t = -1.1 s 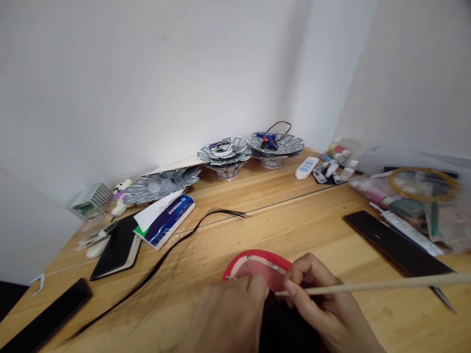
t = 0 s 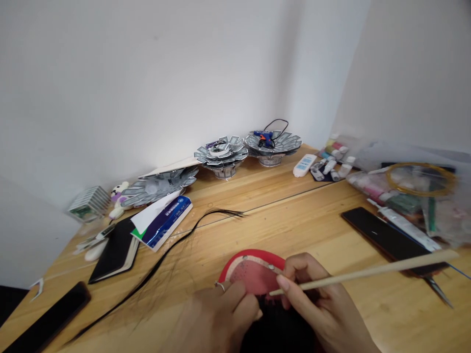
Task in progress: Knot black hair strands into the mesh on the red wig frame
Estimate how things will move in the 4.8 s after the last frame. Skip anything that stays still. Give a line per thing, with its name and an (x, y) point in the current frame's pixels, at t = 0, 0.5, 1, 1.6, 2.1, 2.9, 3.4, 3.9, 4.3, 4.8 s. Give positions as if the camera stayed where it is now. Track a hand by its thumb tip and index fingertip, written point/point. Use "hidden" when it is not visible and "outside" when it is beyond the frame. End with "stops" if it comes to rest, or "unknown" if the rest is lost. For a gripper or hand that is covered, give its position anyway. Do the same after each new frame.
wooden-handled ventilating hook: (364, 274) (361, 271) (352, 266) (361, 284) (348, 263) (340, 260) (356, 270) (360, 287) (360, 288) (361, 282)
small bundle of black hair strands: hidden hidden (247, 330) (250, 318) (250, 318) (233, 329) (240, 309) (247, 296) (243, 294) (242, 289)
left hand: (251, 307)/(253, 325) (257, 325)/(259, 343) (258, 315)/(261, 345) (253, 302)/(250, 334) (254, 301)/(253, 334) (237, 314)/(235, 344) (242, 294)/(263, 307) (249, 284)/(260, 312) (239, 277)/(251, 307) (238, 276)/(254, 302)
right hand: (280, 274)/(285, 292) (281, 272)/(282, 294) (282, 272)/(284, 294) (288, 280)/(292, 306) (284, 273)/(289, 297) (282, 270)/(286, 290) (282, 273)/(288, 310) (282, 283)/(280, 306) (282, 283)/(275, 304) (284, 283)/(278, 307)

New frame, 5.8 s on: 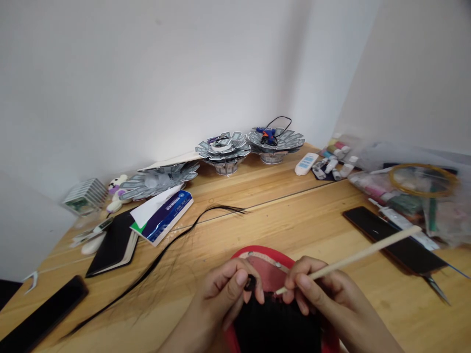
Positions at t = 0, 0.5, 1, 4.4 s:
wooden-handled ventilating hook: (349, 260) (339, 251) (340, 248) (274, 328)
small bundle of black hair strands: (250, 283) (253, 288) (262, 311) (202, 351)
left hand: (250, 267)/(257, 300) (252, 273)/(256, 309) (265, 291)/(270, 329) (201, 316)/(232, 319)
right hand: (291, 269)/(288, 301) (288, 267)/(287, 293) (285, 270)/(289, 297) outside

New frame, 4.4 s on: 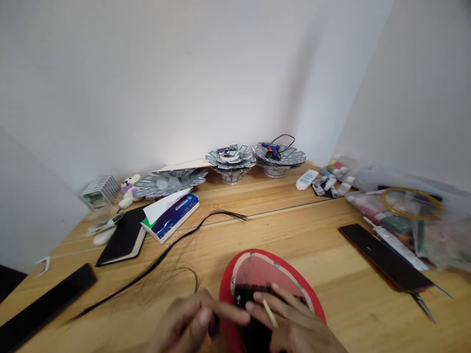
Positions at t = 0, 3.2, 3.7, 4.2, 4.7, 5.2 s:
wooden-handled ventilating hook: (272, 317) (277, 287) (292, 284) (318, 243) (285, 271) (265, 295)
small bundle of black hair strands: (213, 325) hidden (225, 261) (172, 310) (163, 273) (171, 270)
right hand: (263, 346)/(261, 338) (238, 290)/(235, 277) (241, 266)/(254, 280) (257, 206)/(253, 195) (201, 246)/(201, 267) (173, 287)/(183, 289)

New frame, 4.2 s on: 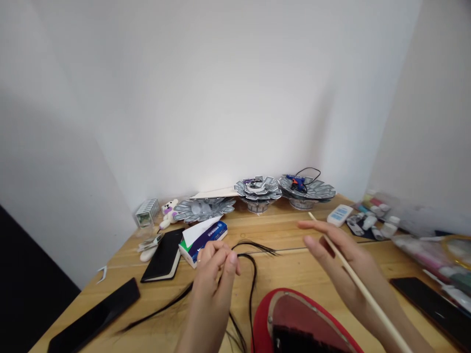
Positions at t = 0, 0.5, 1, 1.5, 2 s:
wooden-handled ventilating hook: (360, 283) (329, 307) (313, 326) (319, 294) (322, 298)
small bundle of black hair strands: (234, 322) (226, 287) (234, 285) (228, 290) (254, 268)
left hand: (236, 248)/(235, 275) (219, 245)/(221, 272) (225, 250)/(236, 269) (223, 248)/(222, 271) (251, 266)/(258, 278)
right hand: (296, 240)/(289, 229) (248, 270)/(247, 292) (232, 301)/(235, 308) (249, 271)/(244, 260) (252, 270)/(248, 272)

